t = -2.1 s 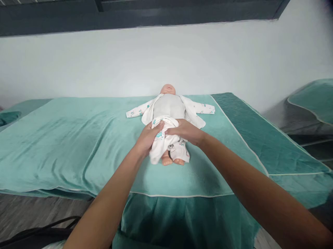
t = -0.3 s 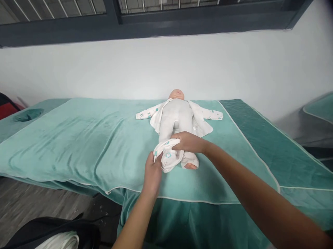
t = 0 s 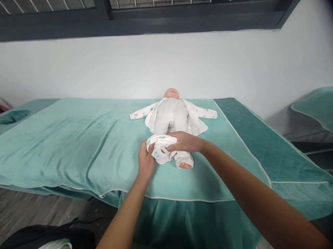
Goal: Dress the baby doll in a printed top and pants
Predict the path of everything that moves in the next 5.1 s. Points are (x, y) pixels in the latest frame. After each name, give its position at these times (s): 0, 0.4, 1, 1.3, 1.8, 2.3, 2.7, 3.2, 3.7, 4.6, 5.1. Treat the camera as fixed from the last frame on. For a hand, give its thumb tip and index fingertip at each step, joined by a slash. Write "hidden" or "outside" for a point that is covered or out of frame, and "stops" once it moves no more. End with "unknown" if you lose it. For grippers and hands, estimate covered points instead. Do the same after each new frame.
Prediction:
white printed baby pants: (166, 150) (164, 147) (161, 142) (163, 142) (164, 144) (167, 145) (170, 145) (170, 145) (170, 148) (168, 149) (169, 142)
white printed baby top: (193, 115) (193, 115) (193, 115) (193, 115) (193, 115) (193, 115) (186, 109) (185, 106) (185, 103) stops
left hand: (153, 143)/(154, 145) (151, 132)/(151, 141) (152, 119)/(149, 130) (149, 125)/(147, 133) (154, 145)/(152, 155) (151, 134)/(151, 139) (149, 115)/(147, 114) (141, 113)/(140, 115) (161, 117)/(160, 118) (165, 131)/(162, 132) (161, 118)/(158, 124)
right hand: (166, 151)/(164, 146) (169, 145)/(167, 142) (164, 143)/(165, 143) (167, 138)/(166, 141) (166, 142)/(167, 141) (168, 140)/(169, 137) (181, 106)/(183, 113) (182, 108)/(185, 116) (174, 129)/(176, 132) (168, 137)/(168, 133) (173, 121)/(177, 118)

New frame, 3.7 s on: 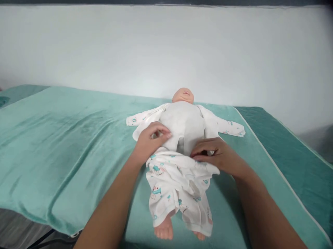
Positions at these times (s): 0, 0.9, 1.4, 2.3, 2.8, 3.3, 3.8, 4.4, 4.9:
white printed baby pants: (180, 187) (178, 189) (181, 181) (180, 172) (181, 171) (179, 169) (179, 175) (176, 170) (179, 167)
left hand: (171, 134)/(169, 135) (176, 164)/(171, 163) (173, 140)/(166, 146) (158, 126)/(154, 125) (167, 130)/(165, 125) (158, 119)/(155, 129) (180, 143)/(178, 135) (157, 125)/(155, 122) (166, 121)/(163, 124)
right hand: (191, 159)/(193, 162) (181, 173)/(182, 167) (193, 150)/(197, 141) (212, 136)/(209, 131) (205, 132)/(206, 132) (200, 130)/(204, 138) (197, 145)/(201, 144) (195, 138)/(203, 146) (207, 122)/(199, 131)

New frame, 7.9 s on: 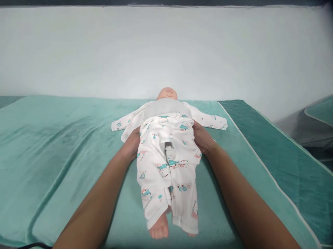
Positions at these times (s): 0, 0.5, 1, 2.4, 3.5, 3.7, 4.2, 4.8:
right hand: (180, 132)/(179, 122) (181, 137)/(178, 137) (180, 137)/(178, 138) (187, 127)/(187, 125) (184, 129)/(190, 131) (183, 131)/(187, 131) (177, 114)/(181, 116) (184, 104)/(185, 110)

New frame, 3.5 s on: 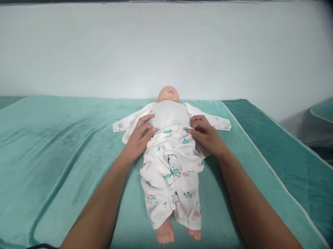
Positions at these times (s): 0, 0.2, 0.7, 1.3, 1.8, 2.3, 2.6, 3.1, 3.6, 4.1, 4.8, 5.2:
white printed baby pants: (172, 173) (172, 173) (171, 164) (170, 163) (171, 164) (171, 163) (171, 162) (170, 160) (173, 157) (172, 157) (172, 154) (171, 154)
left hand: (155, 129)/(153, 135) (160, 137)/(154, 135) (152, 115)/(146, 120) (148, 110)/(143, 115) (152, 120)/(149, 125) (155, 121)/(150, 125) (151, 119)/(147, 123) (150, 121)/(152, 121) (150, 124)/(151, 121) (152, 129)/(154, 122) (153, 133)/(156, 126) (155, 128)/(158, 123)
right hand: (188, 131)/(193, 133) (187, 133)/(190, 133) (180, 114)/(185, 116) (188, 105)/(189, 111) (186, 121)/(190, 125) (188, 119)/(193, 124) (185, 119)/(190, 122) (185, 126)/(185, 124) (185, 124)/(182, 123) (184, 123)/(181, 122) (184, 123)/(180, 121) (182, 122)/(176, 121)

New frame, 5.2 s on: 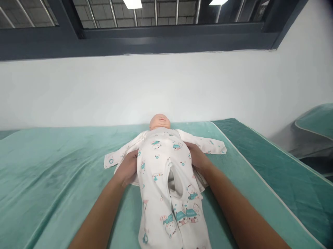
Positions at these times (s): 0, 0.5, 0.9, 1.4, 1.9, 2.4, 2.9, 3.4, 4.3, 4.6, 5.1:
white printed baby pants: (170, 190) (170, 189) (169, 190) (170, 194) (168, 186) (171, 192) (172, 189) (170, 208) (167, 218) (169, 217) (170, 199)
left hand: (151, 160)/(154, 153) (149, 156)/(150, 152) (143, 151)/(144, 146) (155, 136)/(154, 136) (153, 133)/(149, 137) (152, 135)/(156, 133) (141, 173)/(147, 163) (134, 200)/(141, 187) stops
right hand: (178, 152)/(172, 150) (181, 151)/(174, 148) (184, 148)/(178, 144) (176, 136)/(175, 135) (165, 132)/(170, 134) (168, 131)/(167, 132) (195, 172)/(187, 156) outside outside outside outside

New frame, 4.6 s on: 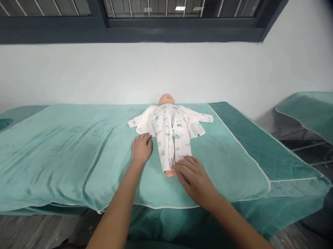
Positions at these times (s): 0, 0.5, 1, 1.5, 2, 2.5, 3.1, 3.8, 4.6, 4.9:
white printed baby top: (193, 120) (193, 120) (193, 120) (193, 120) (193, 120) (193, 120) (191, 120) (188, 124) (180, 124) (177, 124)
left hand: (150, 140)/(153, 136) (150, 139)/(153, 137) (150, 140)/(153, 135) (155, 137)/(156, 132) (167, 139)/(167, 132) unknown
right hand: (181, 171)/(172, 171) (191, 164)/(187, 159) (199, 161)/(195, 163) (186, 137)/(181, 135) (180, 139)/(178, 139) (181, 137)/(177, 137) (194, 139)/(190, 142) (190, 114)/(194, 118) (187, 111)/(185, 111) (185, 108)/(184, 110)

